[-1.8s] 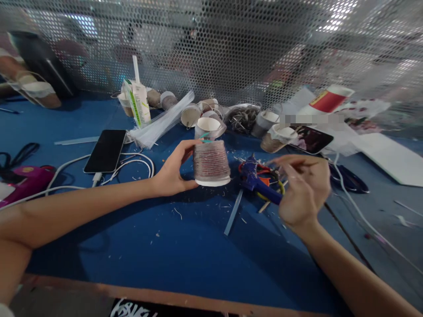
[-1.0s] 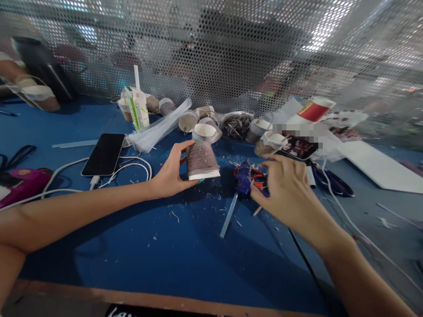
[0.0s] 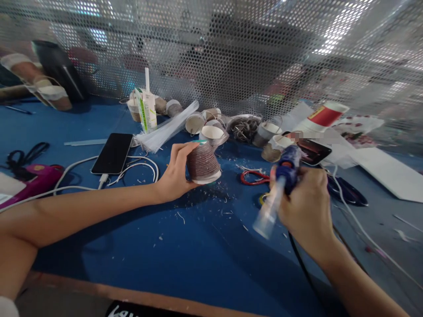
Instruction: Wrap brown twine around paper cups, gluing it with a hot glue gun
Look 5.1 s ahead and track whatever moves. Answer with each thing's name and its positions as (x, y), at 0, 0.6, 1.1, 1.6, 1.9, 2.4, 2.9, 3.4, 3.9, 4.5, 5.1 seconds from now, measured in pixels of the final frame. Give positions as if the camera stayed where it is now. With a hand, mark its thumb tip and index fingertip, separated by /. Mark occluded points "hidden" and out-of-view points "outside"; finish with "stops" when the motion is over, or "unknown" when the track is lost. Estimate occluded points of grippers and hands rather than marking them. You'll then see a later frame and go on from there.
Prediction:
blue hot glue gun: (288, 169) (268, 191) (261, 201) (261, 202) (262, 202) (269, 195) (250, 185) (255, 191) stops
left hand: (206, 177)/(200, 142) (207, 174)/(197, 142) (207, 175)/(199, 142) (207, 176)/(199, 142) (207, 175)/(199, 142) (207, 174)/(198, 141) (208, 184)/(202, 143) (210, 186)/(208, 148) (209, 185)/(211, 149) (210, 190)/(212, 152) (207, 185)/(204, 148)
right hand: (269, 174)/(277, 173) (243, 200)/(247, 208) (236, 205)/(234, 208) (234, 205)/(232, 210) (234, 205)/(230, 208) (243, 198)/(236, 199) (249, 194)/(264, 177) (238, 227)/(223, 204) (260, 194)/(245, 201) (265, 189)/(250, 197) (277, 161)/(280, 160)

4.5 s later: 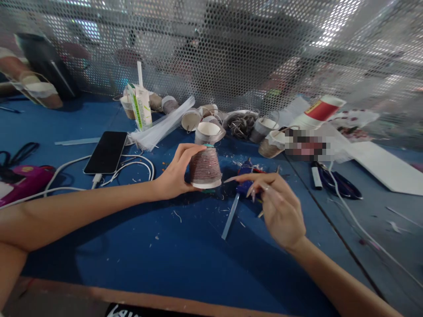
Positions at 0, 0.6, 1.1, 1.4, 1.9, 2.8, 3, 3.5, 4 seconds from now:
twine-wrapped paper cup with handle: (208, 134) (208, 134) (208, 134) (208, 134) (208, 134) (208, 134) (208, 134) (197, 134) (193, 134)
tangled bundle of brown twine: (241, 125) (241, 125) (241, 125) (239, 122) (256, 116) (250, 115) (245, 123) (247, 117) (247, 117)
left hand: (207, 187)/(208, 148) (205, 183)/(201, 145) (206, 180)/(197, 143) (208, 180)/(200, 146) (241, 129)/(241, 115) (242, 91)/(249, 86) (229, 120)/(223, 98) (204, 134)/(213, 112) (201, 130)/(201, 109)
right hand: (262, 185)/(247, 194) (274, 156)/(277, 155) unknown

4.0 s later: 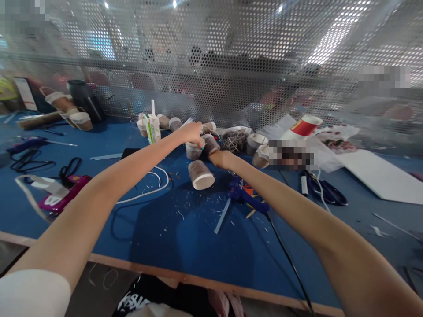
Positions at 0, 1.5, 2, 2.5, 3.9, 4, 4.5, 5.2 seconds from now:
tangled bundle of brown twine: (235, 141) (235, 141) (235, 141) (235, 141) (225, 143) (223, 144) (220, 148) (220, 148)
short piece of twine: hidden hidden hidden hidden (222, 127) (217, 133) (228, 115) (185, 182)
right hand: (205, 165)/(204, 160) (217, 148)/(222, 153) (212, 148)/(217, 155) (211, 155)/(218, 163) (215, 119)/(223, 127) (208, 125)/(219, 133) (222, 109)/(229, 123) (229, 139)/(240, 150)

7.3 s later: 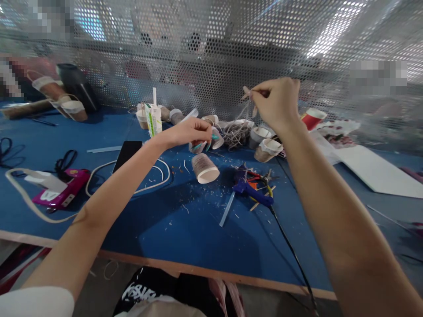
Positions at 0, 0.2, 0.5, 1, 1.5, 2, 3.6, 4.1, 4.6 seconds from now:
left hand: (212, 137)/(203, 143) (209, 145)/(205, 149) (205, 149)/(203, 152) (228, 130)/(227, 132) (233, 128)/(238, 121) (241, 104)/(243, 107) (235, 130)/(235, 116) (240, 113)/(238, 125) (239, 115)/(236, 125)
right hand: (245, 89)/(241, 97) (248, 77)/(240, 77) (232, 118)/(231, 116) (233, 139)/(231, 139) (241, 121)/(237, 124) (230, 127)/(228, 133) (230, 127)/(232, 121) unknown

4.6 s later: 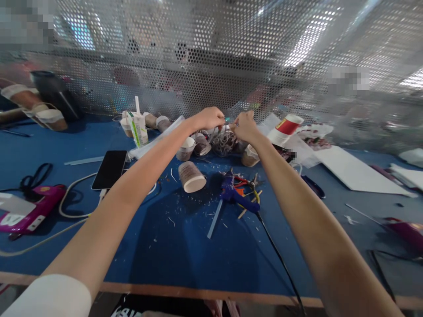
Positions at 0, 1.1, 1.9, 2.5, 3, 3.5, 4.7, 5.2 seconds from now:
twine-wrapped paper cup with handle: (186, 149) (186, 149) (186, 149) (186, 149) (186, 149) (186, 149) (200, 150) (199, 150)
tangled bundle of brown twine: (224, 141) (224, 147) (222, 146) (220, 147) (223, 151) (223, 149) (225, 154) (226, 151)
left hand: (222, 121)/(219, 131) (223, 133)/(224, 137) (225, 122)/(225, 115) (208, 145)/(213, 140) (180, 129)/(183, 131) (177, 145)/(184, 131) (204, 147)/(212, 122) (187, 131)/(192, 132)
right hand: (224, 124)/(229, 123) (224, 121)/(222, 106) (207, 128)/(206, 127) (215, 121)/(214, 128) (214, 124)/(218, 134) (212, 137)/(220, 143) (216, 126)/(218, 137) (219, 132)/(217, 141)

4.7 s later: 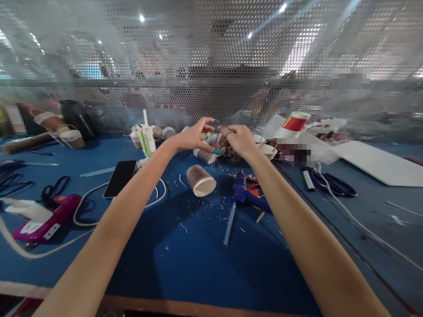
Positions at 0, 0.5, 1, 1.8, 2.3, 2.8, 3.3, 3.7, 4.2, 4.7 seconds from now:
twine-wrapped paper cup with white rim: (201, 180) (201, 180) (201, 180) (201, 180) (201, 180) (201, 180) (198, 181) (205, 196) (182, 174) (197, 188)
tangled bundle of brown twine: (231, 151) (232, 152) (233, 152) (230, 164) stops
strand of brown twine: hidden (215, 136) (207, 137) (204, 138) (204, 135) (202, 130) (206, 139) (220, 168) (218, 171) (218, 171)
left hand: (209, 150)/(215, 126) (192, 135)/(196, 136) (186, 138)/(185, 143) (193, 140)/(194, 146) (194, 139)/(194, 144) unknown
right hand: (219, 129)/(223, 139) (223, 136)/(222, 145) (231, 146)/(217, 139) unknown

